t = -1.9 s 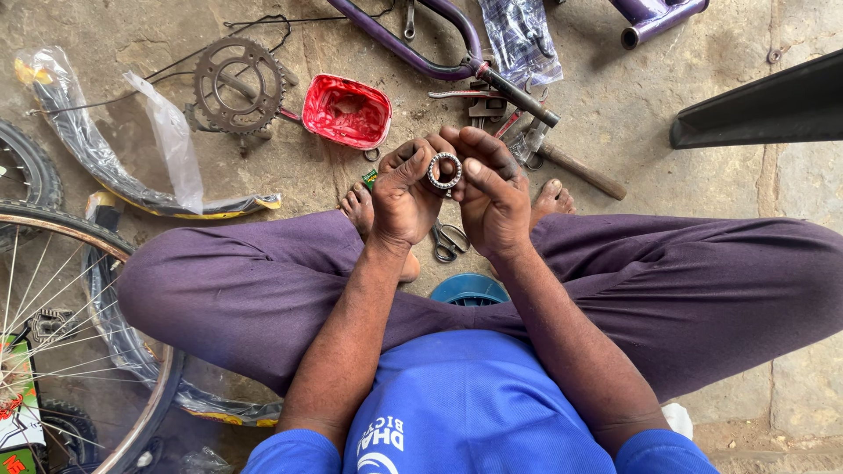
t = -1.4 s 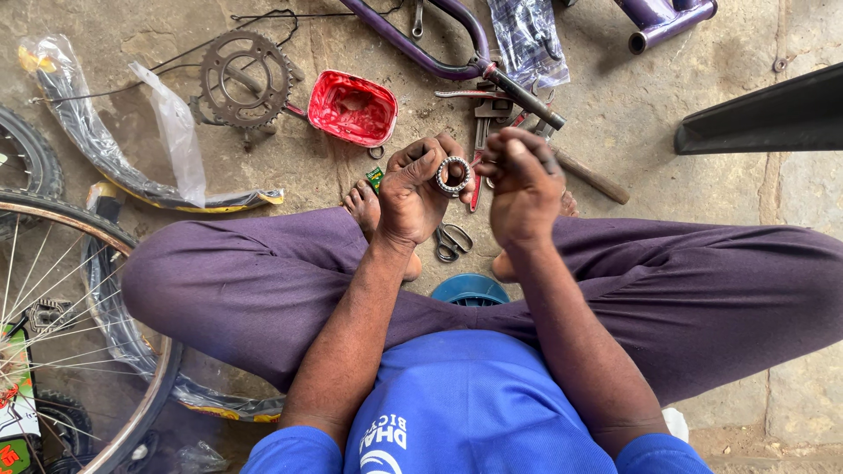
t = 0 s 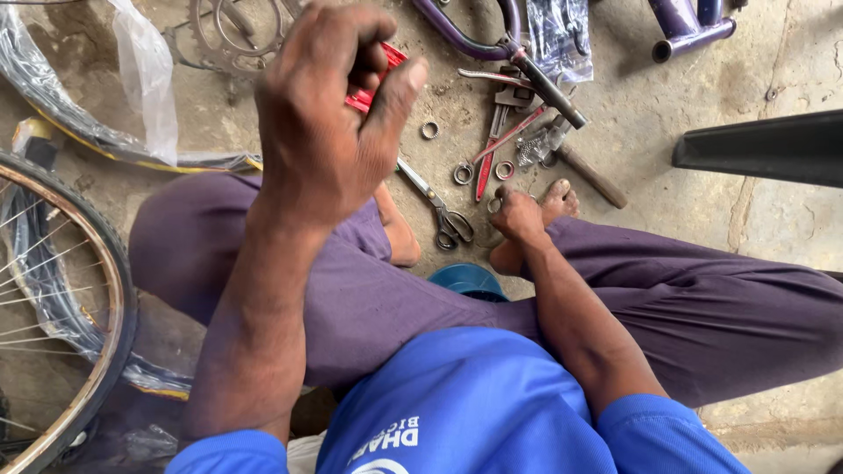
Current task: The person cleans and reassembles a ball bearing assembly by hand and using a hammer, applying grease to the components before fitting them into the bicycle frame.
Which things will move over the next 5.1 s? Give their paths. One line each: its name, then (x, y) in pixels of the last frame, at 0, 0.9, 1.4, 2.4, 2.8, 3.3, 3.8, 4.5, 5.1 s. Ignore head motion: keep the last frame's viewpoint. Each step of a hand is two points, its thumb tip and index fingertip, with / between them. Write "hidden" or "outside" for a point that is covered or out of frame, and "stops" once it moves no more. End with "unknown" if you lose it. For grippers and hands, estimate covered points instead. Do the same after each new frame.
small green cardboard box: (442, 134) (453, 111) (575, 170) (557, 174) (535, 168) (510, 152) (508, 140) (502, 154) (503, 172)
small clear plastic packet: (535, 147) (535, 147) (535, 147) (535, 147) (535, 147) (535, 147) (541, 143) (583, 111) hidden
left hand: (406, 59)/(378, 40) (447, 126)/(414, 75) (519, 172)/(543, 142) (518, 180)/(547, 141) (510, 189)/(521, 174) (505, 176)/(518, 152) (512, 166)/(522, 121) (499, 173)/(505, 151) (495, 171)/(501, 138)
right hand: (497, 212)/(499, 193) (455, 115)/(457, 114) (548, 169)/(551, 140) (542, 178)/(542, 159) (513, 191)/(509, 169) (615, 115)/(620, 103) (542, 144)/(564, 133) (615, 118)/(595, 106) (513, 150)/(508, 138)

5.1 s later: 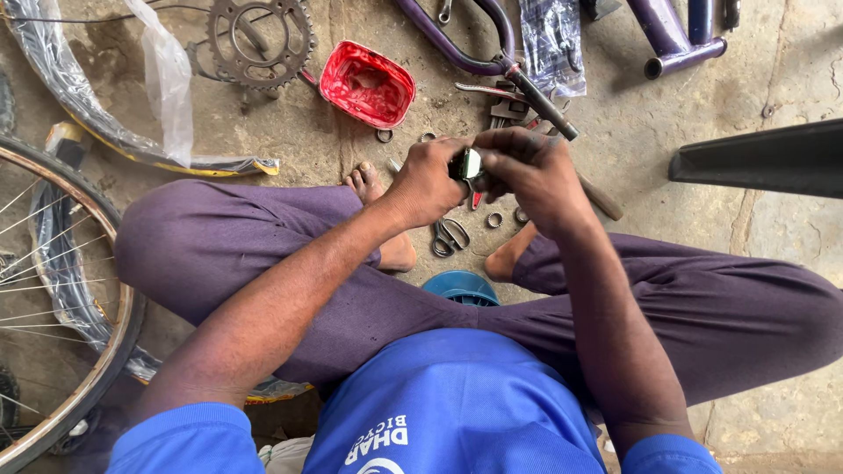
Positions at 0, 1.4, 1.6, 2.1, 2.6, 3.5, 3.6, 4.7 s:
small green cardboard box: (465, 165) (479, 143) (473, 154) (474, 154) (474, 155) (105, 29) (101, 90) hidden
left hand: (476, 181)/(480, 151) (480, 146)/(484, 165) (488, 167)/(487, 168) (488, 173)/(494, 159) (488, 174)/(494, 164) (57, 71)/(123, 45) (119, 113)/(126, 92) (385, 139)/(399, 83)
right hand: (486, 157)/(482, 147) (479, 163)/(484, 154) (491, 154)/(511, 127) (495, 152)/(495, 142) (496, 151)/(496, 150) (540, 165)/(545, 153) (522, 204)/(524, 184) (427, 167)/(420, 151)

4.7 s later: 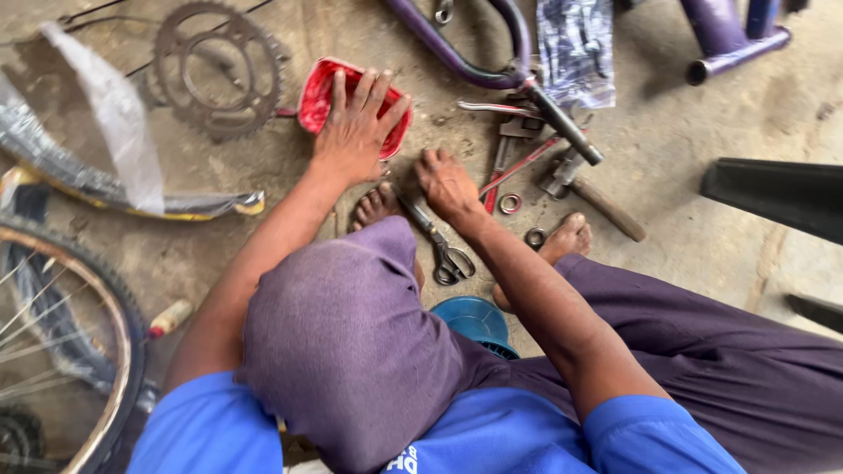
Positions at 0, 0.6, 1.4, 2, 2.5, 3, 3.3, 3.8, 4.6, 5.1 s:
tub of red grease: (350, 105) (339, 180) stops
steel bearing ring: hidden (562, 152) (492, 164) (446, 172) stops
wooden-handled hammer: (593, 198) (593, 198) (593, 198) (593, 198) (593, 198) (564, 198) (578, 219) (610, 225) stops
red-handled slip-joint pliers: (540, 147) (540, 147) (540, 147) (540, 147) (540, 147) (540, 147) (540, 147) (543, 158) (556, 204) (646, 180)
left hand: (381, 160)/(398, 94) (389, 125)/(354, 82) (412, 98)/(397, 75) (387, 110)/(375, 89) (450, 36)/(447, 18) unknown
right hand: (430, 182)/(421, 161) (575, 142)/(571, 140) (451, 209)/(462, 190) (612, 187)/(612, 173) (583, 223)/(577, 215) (575, 215)/(580, 201) (584, 227)/(588, 216) (532, 215)/(533, 211) (570, 242)/(562, 246) (626, 180)/(625, 169)

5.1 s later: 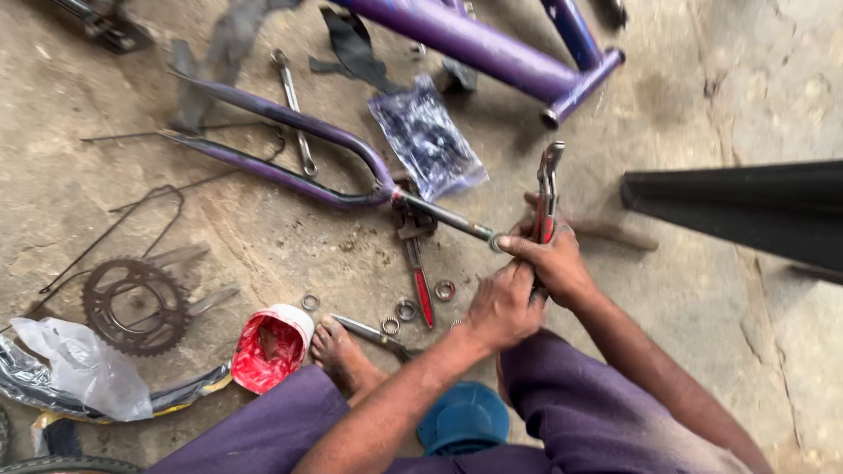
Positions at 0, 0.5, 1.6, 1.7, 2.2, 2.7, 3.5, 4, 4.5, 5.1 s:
red-handled slip-joint pliers: (545, 217) (648, 104) (591, 168) (619, 172) (597, 217) (598, 222) (592, 218) stops
clear plastic bag of parts: (427, 138) (427, 138) (427, 138) (427, 138) (427, 138) (427, 138) (443, 159) (441, 176) (485, 220) (485, 220)
short open-ended spanner: (419, 49) (419, 49) (419, 49) (419, 49) (419, 49) (419, 49) (431, 59) (471, 95) (519, 138) (537, 101)
left hand: (542, 280)/(533, 257) (441, 178)/(439, 166) (422, 176)/(427, 173) (420, 177)/(426, 174) (520, 149)/(541, 119) (516, 145)/(530, 134) (422, 99)/(420, 97) (406, 116)/(406, 124) (514, 159)/(511, 149) (543, 112)/(542, 101)
right hand: (523, 226)/(528, 204) (625, 134)/(631, 124) (579, 177)/(576, 183) (597, 182)/(594, 185) (585, 228)/(596, 217) (585, 234)/(594, 225) (579, 229)/(589, 222) (577, 229)/(587, 221) (577, 231)/(589, 222) (576, 237)/(592, 216)

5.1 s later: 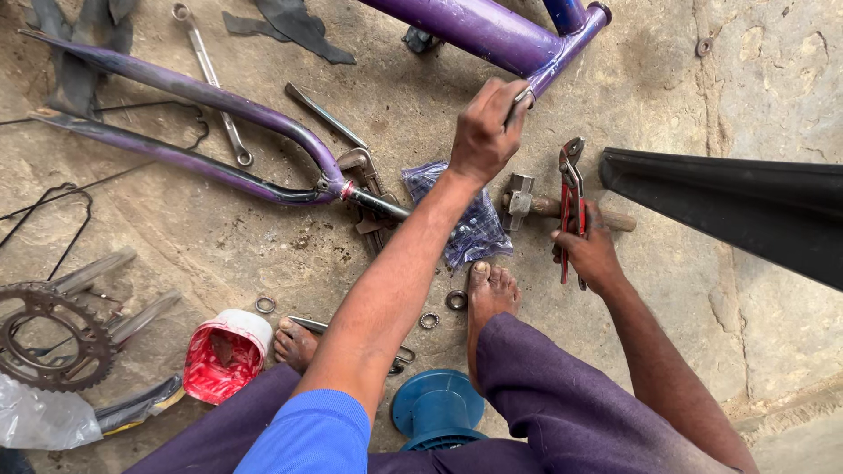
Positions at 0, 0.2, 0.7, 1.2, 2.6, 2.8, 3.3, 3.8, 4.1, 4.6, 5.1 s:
red-handled slip-joint pliers: (572, 207) (577, 205) (485, 193) (506, 220) (532, 199) (557, 201) (586, 148) (555, 182) (559, 181) (555, 183) (551, 169)
short open-ended spanner: (516, 105) (522, 88) (511, 80) (514, 83) (498, 52) (526, 44) (524, 40) (406, 109) (402, 111) (426, 122) (435, 109)
left hand: (522, 100)/(521, 86) (536, 95)/(526, 79) (531, 89)/(525, 63) (526, 91)/(524, 67) (509, 48)/(507, 70) (533, 51)/(537, 48) (544, 49)/(536, 63) (439, 102)/(440, 102) (445, 106)/(446, 99) (465, 120)/(464, 104) (469, 108)/(470, 92)
right hand: (556, 234)/(572, 209) (557, 239)/(577, 197) (510, 239)/(509, 177) (517, 258)/(509, 212) (522, 260)/(539, 212) (538, 252)/(559, 212) (556, 213)/(595, 158) (541, 245)/(569, 193) (541, 247)/(571, 199) (538, 246)/(567, 197) (539, 240)/(568, 180)

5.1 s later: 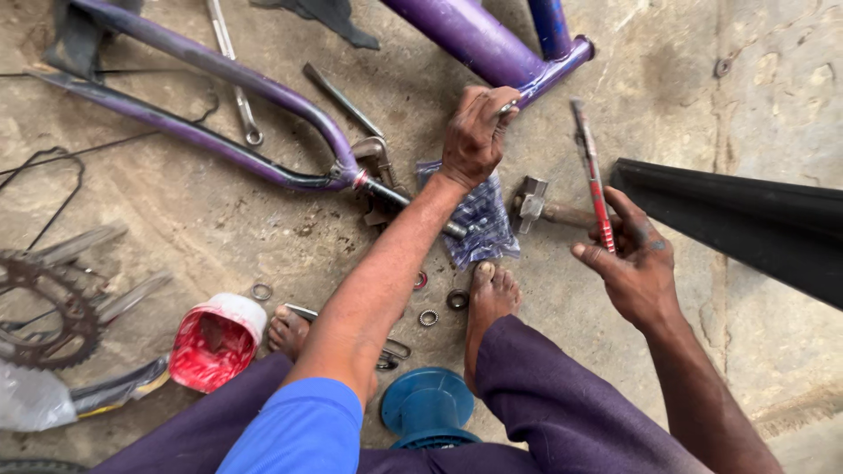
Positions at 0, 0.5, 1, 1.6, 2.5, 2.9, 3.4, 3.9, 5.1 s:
red-handled slip-joint pliers: (593, 179) (531, 162) (531, 167) (442, 298) (500, 201) (469, 254) (612, 184) (591, 158) (605, 189)
short open-ended spanner: (506, 111) (505, 116) (509, 115) (513, 115) (522, 117) (518, 102) (451, 81) hidden (410, 82)
purple bicycle frame: (515, 61) (515, 61) (515, 61) (515, 61) (515, 61) (515, 61) (515, 61) (567, 51) (485, 106)
left hand: (512, 109)/(516, 93) (517, 111)/(513, 100) (518, 112)/(515, 95) (516, 113)/(519, 95) (525, 106)/(530, 91) (519, 104)/(523, 93) (471, 100)/(467, 93) outside (475, 171)/(474, 149)
right hand: (575, 250)/(607, 192) (535, 258)/(524, 194) (517, 251)/(524, 193) (522, 325)/(499, 257) (520, 269)/(520, 223) (529, 309)/(521, 245) (597, 219)/(602, 196) (581, 191)/(577, 171) (591, 217)/(586, 204)

